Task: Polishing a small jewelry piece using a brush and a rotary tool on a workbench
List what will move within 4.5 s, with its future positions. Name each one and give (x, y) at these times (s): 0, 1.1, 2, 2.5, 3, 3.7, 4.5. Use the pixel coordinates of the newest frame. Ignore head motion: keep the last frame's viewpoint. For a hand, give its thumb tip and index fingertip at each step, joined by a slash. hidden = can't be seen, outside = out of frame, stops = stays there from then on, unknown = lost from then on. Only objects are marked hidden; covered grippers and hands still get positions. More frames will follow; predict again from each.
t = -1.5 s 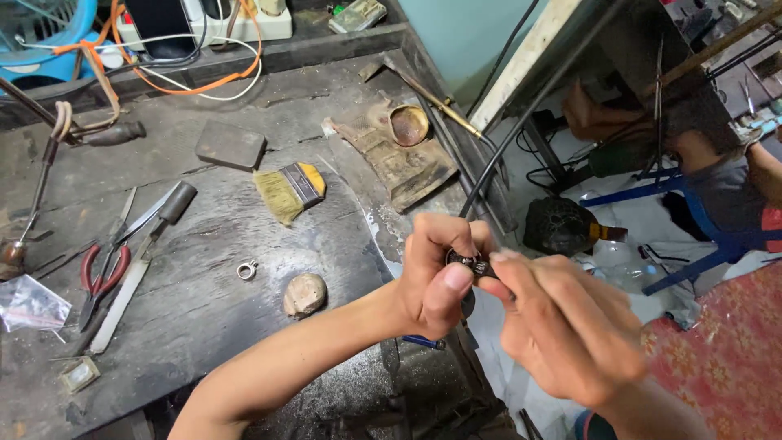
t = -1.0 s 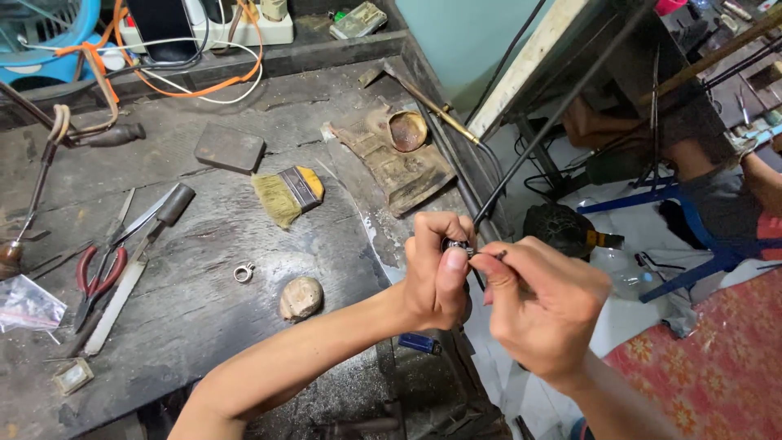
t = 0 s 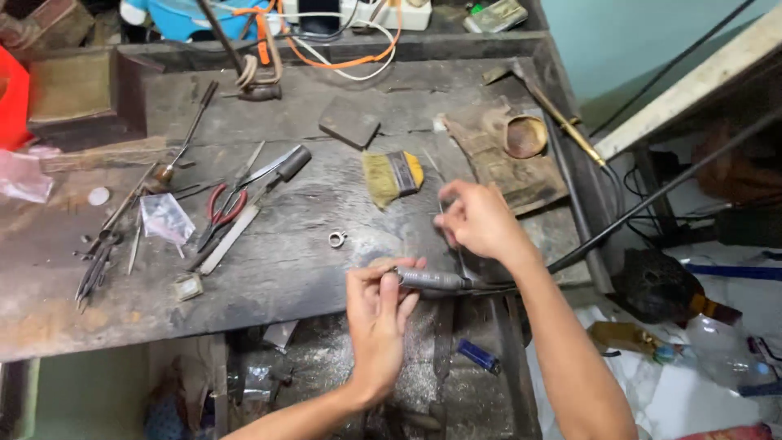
silver flex-shaft rotary handpiece: (430, 280) (469, 272) (428, 280) (450, 243) (454, 233) (448, 256) (443, 250)
small metal chuck key: (442, 210) (430, 190) stops
white wax candle: (230, 240) (238, 218) (357, 266) (276, 236) stops
silver ring: (336, 240) (336, 240) (336, 240) (344, 240) (379, 256) stops
left hand: (389, 277)/(388, 277) (231, 239)/(216, 237) (351, 291)/(351, 292) (348, 241)/(350, 230) (371, 262)/(379, 251) (371, 262)/(376, 254) (372, 260)/(372, 257)
right hand: (436, 220)/(434, 206) (459, 269)/(481, 259) (413, 281)/(434, 268) (438, 236)/(461, 232) (465, 206)/(445, 231) (450, 226)/(430, 259) (428, 222)/(428, 246)

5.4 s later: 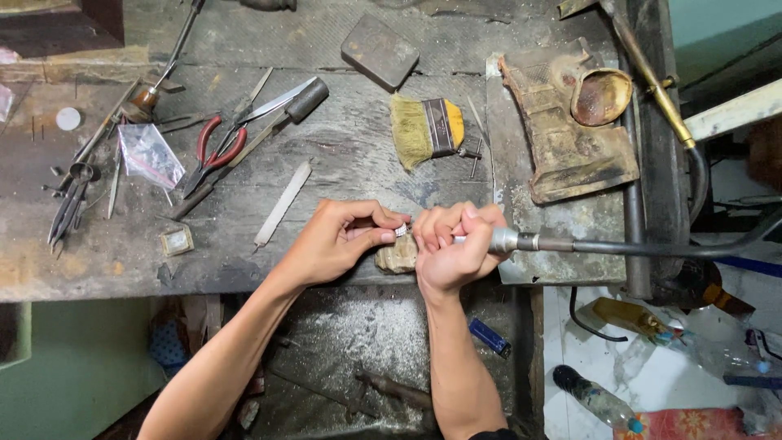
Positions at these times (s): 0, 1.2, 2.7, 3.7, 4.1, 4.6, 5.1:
right hand: (466, 205)/(462, 234) (477, 213)/(472, 240) (462, 205)/(460, 231) (481, 213)/(478, 237) (477, 213)/(473, 240) (473, 211)/(470, 240) (466, 202)/(463, 231)

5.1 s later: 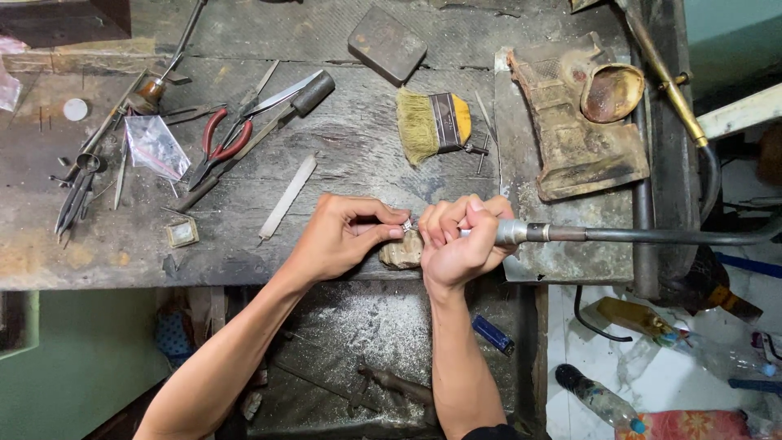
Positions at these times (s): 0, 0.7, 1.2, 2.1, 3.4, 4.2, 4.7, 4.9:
silver flex-shaft rotary handpiece: (496, 232) (497, 230) (496, 231) (509, 246) (493, 237) stops
right hand: (472, 197)/(468, 227) (469, 196)/(469, 226) (470, 197)/(469, 227) (490, 211)/(486, 236) (468, 203)/(468, 232) stops

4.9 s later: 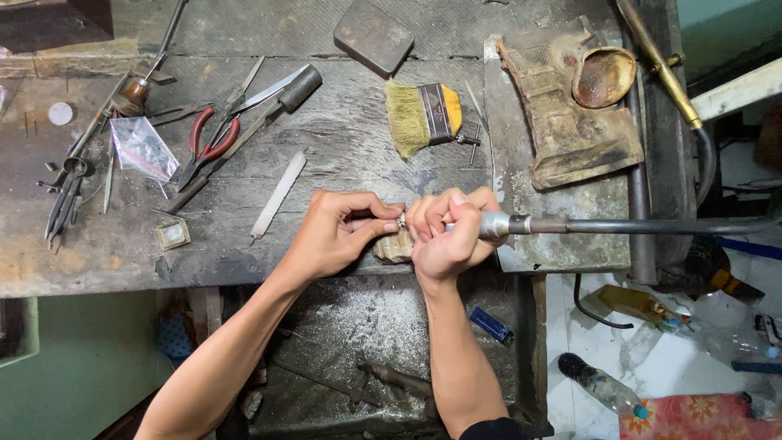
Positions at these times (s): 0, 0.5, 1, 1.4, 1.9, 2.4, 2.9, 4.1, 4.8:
silver flex-shaft rotary handpiece: (481, 225) (495, 239) (490, 234) (487, 227) (479, 224) (510, 246) (520, 246) (499, 238) (491, 232)
left hand: (395, 225)/(396, 220) (398, 223)/(404, 205) (394, 227)/(397, 217) (397, 226)/(395, 221) (400, 227)/(399, 222) (393, 221)/(402, 206) (397, 228)/(402, 199) (394, 226)/(401, 217) (396, 225)/(400, 220)
right hand: (453, 192)/(454, 221) (470, 202)/(467, 230) (466, 199)/(465, 226) (460, 193)/(460, 223) (451, 192)/(453, 220) (486, 210)/(483, 234) (496, 214)/(491, 235) (475, 203)/(475, 228) (466, 198)/(464, 226)

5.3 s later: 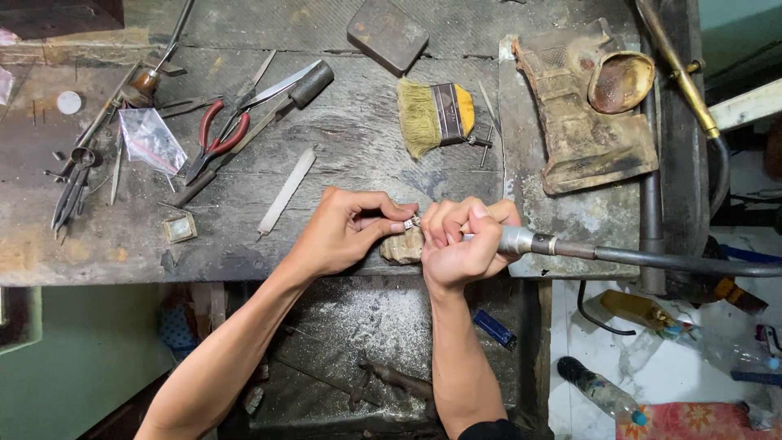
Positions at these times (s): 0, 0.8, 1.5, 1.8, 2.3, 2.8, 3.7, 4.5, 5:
silver flex-shaft rotary handpiece: (501, 240) (500, 238) (513, 246) (508, 245) (503, 240) (502, 240) (504, 243) (540, 258) (519, 245)
left hand: (404, 225)/(408, 221) (404, 226)/(408, 222) (405, 226)/(411, 219) (406, 225)/(410, 219) (407, 225)/(408, 221) (407, 225)/(409, 223) (410, 225)/(409, 221) (406, 223)/(410, 197) (404, 225)/(411, 217)
right hand: (477, 203)/(474, 231) (475, 204)/(474, 231) (491, 212)/(486, 236) (486, 209)/(482, 234) (479, 204)/(478, 230) (475, 204)/(475, 232) (482, 207)/(476, 234) (521, 228)/(499, 254) (497, 210)/(493, 234)

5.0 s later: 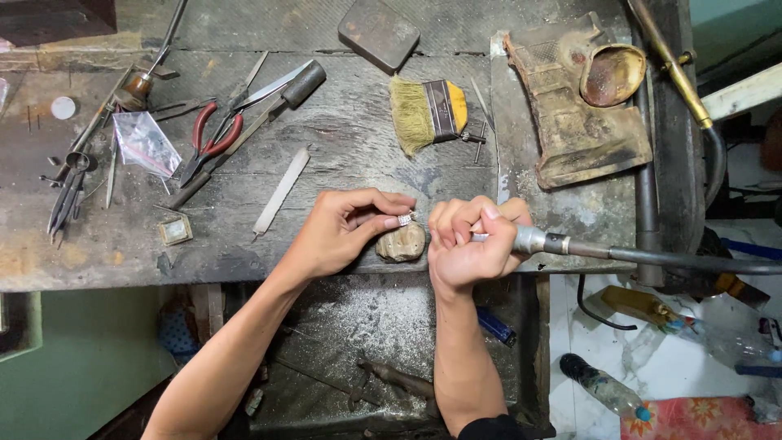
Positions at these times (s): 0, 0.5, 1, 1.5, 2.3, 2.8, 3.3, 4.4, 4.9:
silver flex-shaft rotary handpiece: (513, 238) (506, 236) (500, 231) (498, 231) (497, 231) (498, 232) (510, 240) (495, 236) (490, 233)
right hand: (490, 204)/(486, 228) (482, 203)/(481, 226) (475, 196)/(472, 225) (472, 198)/(471, 226) (470, 199)/(469, 226) (474, 200)/(471, 226) (487, 209)/(483, 231) (470, 201)/(470, 226) (463, 198)/(463, 226)

